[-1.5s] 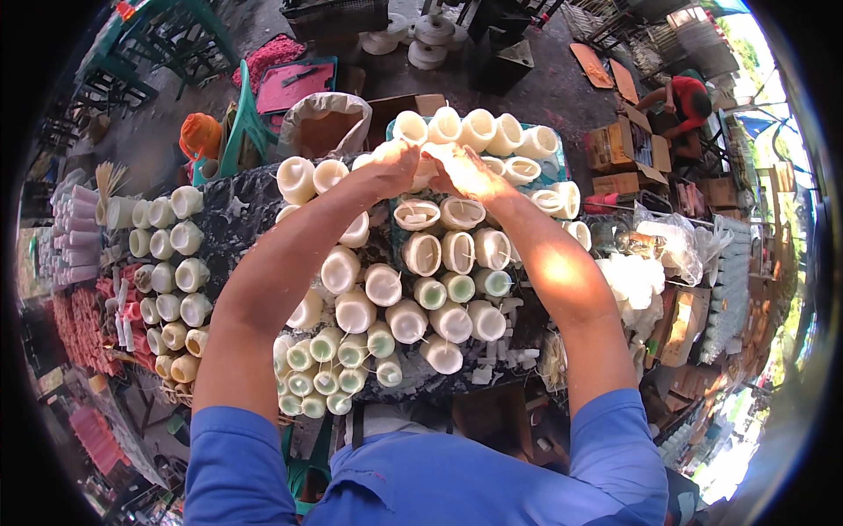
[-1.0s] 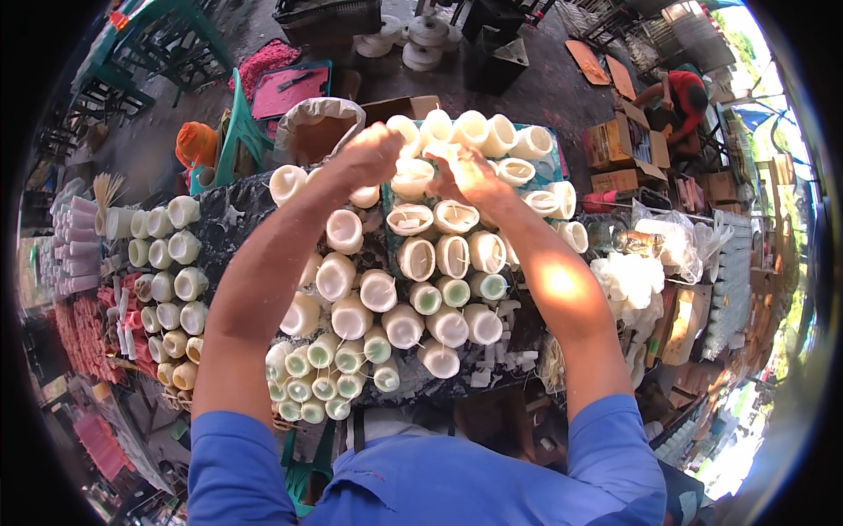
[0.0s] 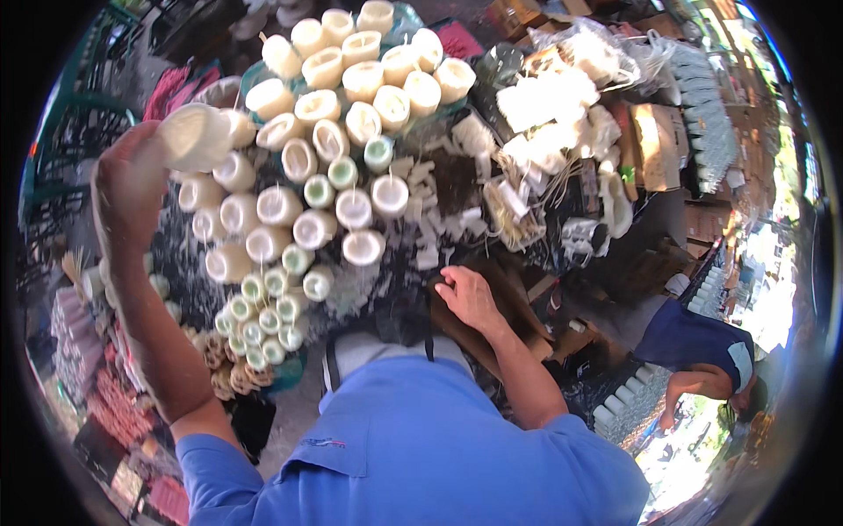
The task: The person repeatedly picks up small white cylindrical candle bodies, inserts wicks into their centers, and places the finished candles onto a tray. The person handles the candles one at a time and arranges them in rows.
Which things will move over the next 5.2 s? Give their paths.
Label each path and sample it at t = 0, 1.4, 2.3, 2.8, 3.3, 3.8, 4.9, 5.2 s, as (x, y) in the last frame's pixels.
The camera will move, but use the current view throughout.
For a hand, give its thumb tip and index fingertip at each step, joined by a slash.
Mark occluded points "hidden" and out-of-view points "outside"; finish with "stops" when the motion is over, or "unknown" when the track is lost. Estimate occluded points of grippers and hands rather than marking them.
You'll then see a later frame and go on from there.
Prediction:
oval white candle shell: (194, 137) (405, 267) stops
handful of small white wax pieces: hidden (426, 250) (451, 299) (456, 294) (416, 277) (426, 284) (400, 283) hidden
left hand: (157, 141)/(162, 126) (409, 278)/(403, 265) (440, 314)/(438, 296) (434, 296)/(426, 272) (394, 293)/(395, 286) (393, 276)/(394, 268) (393, 278)/(392, 271) (389, 282)/(388, 274)
right hand: (440, 287)/(444, 274) (438, 246)/(428, 239) (461, 280)/(453, 280) (454, 292)/(447, 283) (412, 280)/(411, 263) (412, 287)/(415, 281) (408, 288)/(406, 278) (435, 237)/(426, 229)

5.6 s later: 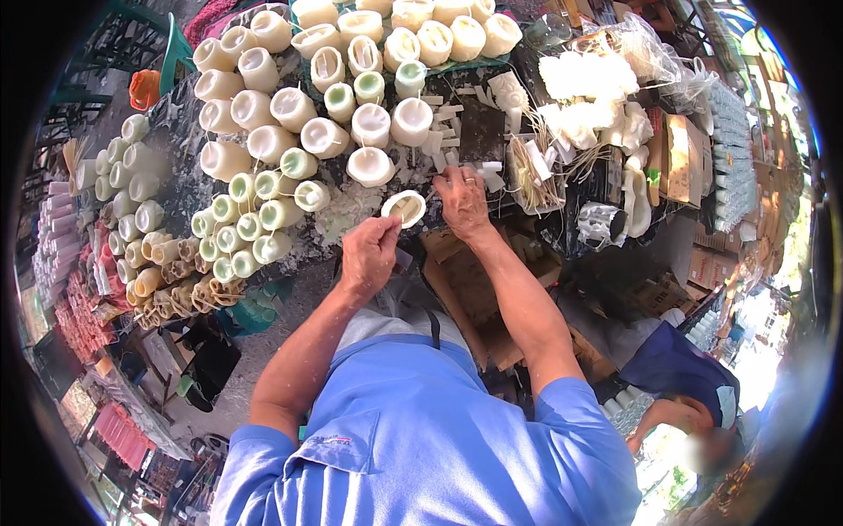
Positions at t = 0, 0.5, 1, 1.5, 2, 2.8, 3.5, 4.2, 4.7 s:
small white wax block: hidden hidden hidden (441, 175) (402, 210) hidden hidden hidden hidden
small white wax sliver: hidden hidden hidden hidden hidden hidden (444, 174) (402, 201) hidden
left hand: (398, 226)/(397, 219) (405, 237)/(408, 231) (396, 219)/(394, 214) (392, 212)/(391, 203) (397, 227)/(401, 222) (392, 215)/(396, 209) (390, 212)/(391, 206) (391, 205)/(394, 200) (397, 240)/(374, 201)
right hand: (443, 187)/(439, 179) (419, 218)/(411, 208) (441, 170)/(445, 169) (447, 186)/(452, 170) (414, 217)/(410, 206) (454, 190)/(458, 185) (448, 185)/(453, 177) (411, 218)/(413, 215) (419, 231)/(412, 212)

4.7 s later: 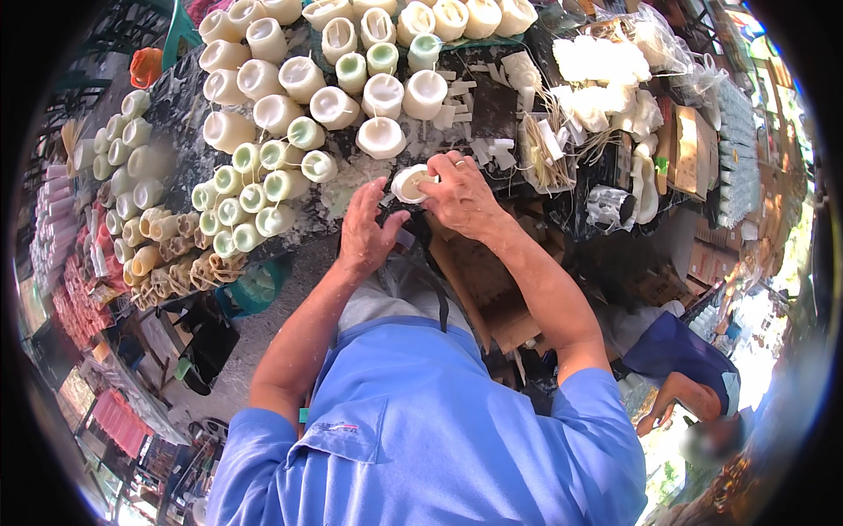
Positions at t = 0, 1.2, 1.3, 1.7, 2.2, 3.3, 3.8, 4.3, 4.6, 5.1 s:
long white wax strip: hidden hidden hidden hidden hidden (529, 94) (430, 169) (421, 174) stops
left hand: (405, 214)/(383, 173) (407, 196)/(402, 160) (406, 195)/(403, 160) (402, 194)/(393, 155) (403, 187)/(392, 167) (385, 200)/(376, 185) (388, 199)/(381, 186) (396, 182)/(390, 166) (398, 179)/(400, 162) (399, 177)/(401, 164)
right hand: (428, 205)/(422, 186) (419, 201)/(422, 162) (420, 201)/(423, 161) (418, 204)/(426, 162) (432, 198)/(439, 170) (534, 90)/(538, 79) (441, 180)/(443, 166) stops

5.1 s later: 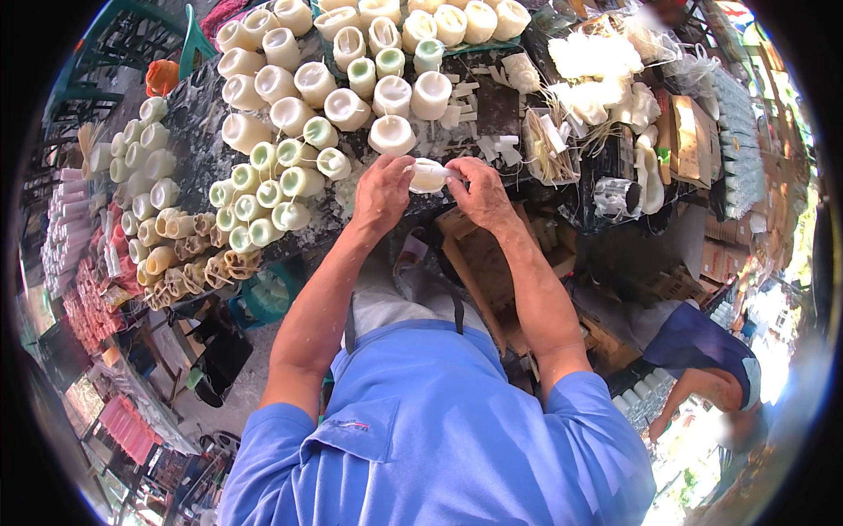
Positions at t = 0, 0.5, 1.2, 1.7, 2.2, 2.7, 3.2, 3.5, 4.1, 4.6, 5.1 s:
long white wax strip: (432, 171) (452, 170) (400, 242) (405, 251) (408, 237) (426, 239) (425, 244) (423, 245) (438, 221) (430, 172) (425, 175)
left hand: (410, 173)/(412, 161) (428, 198)/(423, 177) (395, 245)/(399, 250) (406, 251)/(410, 257) (406, 228)/(408, 224) (421, 248)/(419, 228) (419, 255)/(416, 234) (416, 257)/(420, 232) (424, 230)/(416, 207) (419, 196)/(409, 156) (421, 192)/(413, 158)
right hand: (450, 179)/(449, 166) (471, 182)/(471, 176) (406, 246)/(404, 232) (412, 249)/(408, 244) (466, 200)/(469, 190) (433, 243)/(428, 225) (431, 249)/(429, 232) (430, 253)/(428, 233) (451, 232)/(451, 216) (446, 179)/(446, 175) (441, 180)/(440, 171)

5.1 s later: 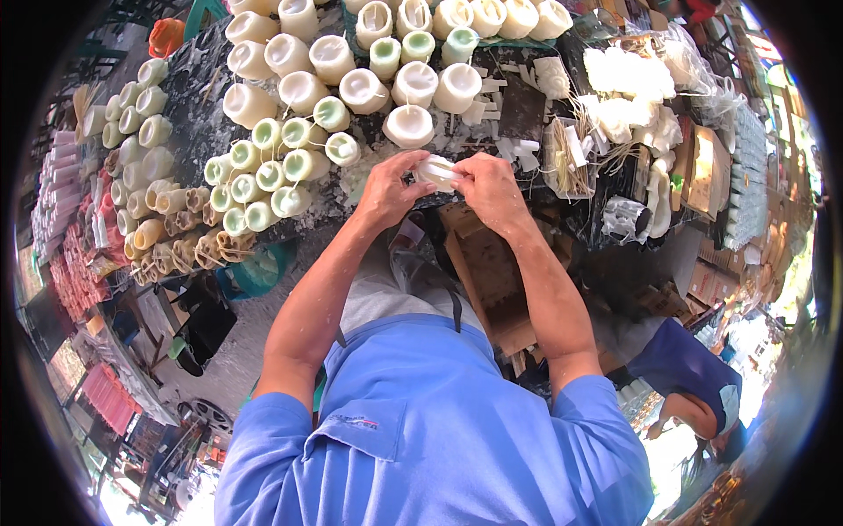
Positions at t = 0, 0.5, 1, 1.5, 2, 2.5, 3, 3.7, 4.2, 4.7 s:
oval white candle shell: (436, 174) (436, 172) (439, 173) (440, 173) (437, 174) (466, 177) outside outside stops
left hand: (432, 188)/(428, 151) (431, 187)/(423, 154) (425, 167)/(419, 156) (424, 165)/(416, 157) (414, 198)/(412, 155) (443, 200)/(442, 152) outside outside outside outside
right hand: (455, 179)/(455, 169) (453, 177)/(455, 167) (451, 178)/(449, 164) (469, 170)/(468, 160) (440, 197)/(455, 153) (454, 203)/(470, 163) outside outside outside outside

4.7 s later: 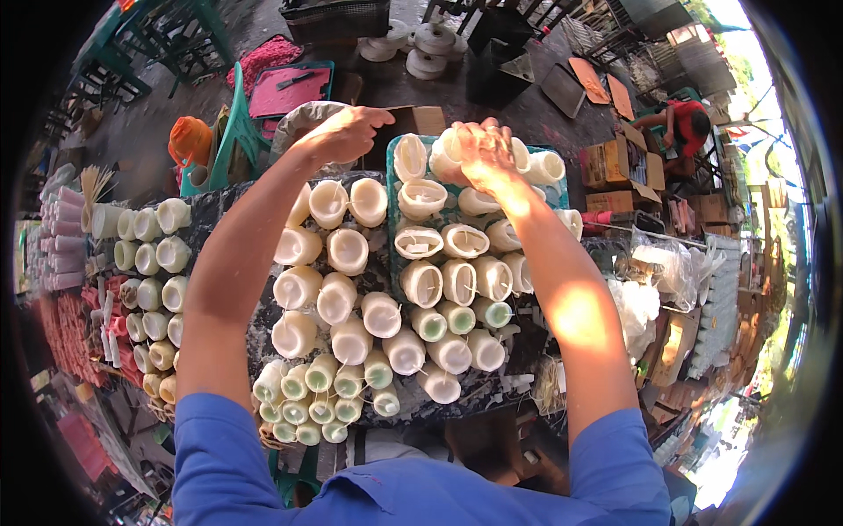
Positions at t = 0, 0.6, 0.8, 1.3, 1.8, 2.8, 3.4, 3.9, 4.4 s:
oval white candle shell: (447, 155) (449, 134) (507, 150) (469, 446) (449, 394) (456, 410) (458, 417) stops
handful of white wax blocks: hidden hidden hidden hidden hidden hidden (487, 401) (426, 439) (433, 443)
left hand: (368, 139)/(390, 121) (305, 270)/(315, 230) (362, 355)/(365, 313) (460, 452)/(466, 427) (432, 406)/(436, 382) (445, 418)/(447, 416) (448, 432)/(448, 425) (431, 444)/(430, 431) (441, 445)/(442, 439)
right hand: (447, 175)/(454, 122) (454, 130)/(473, 97) (526, 170)/(548, 119) (471, 455)/(471, 432) (478, 398)/(479, 380) (486, 378)/(493, 372) (489, 406)/(488, 389) (476, 425)/(479, 418) (457, 446)/(455, 430)

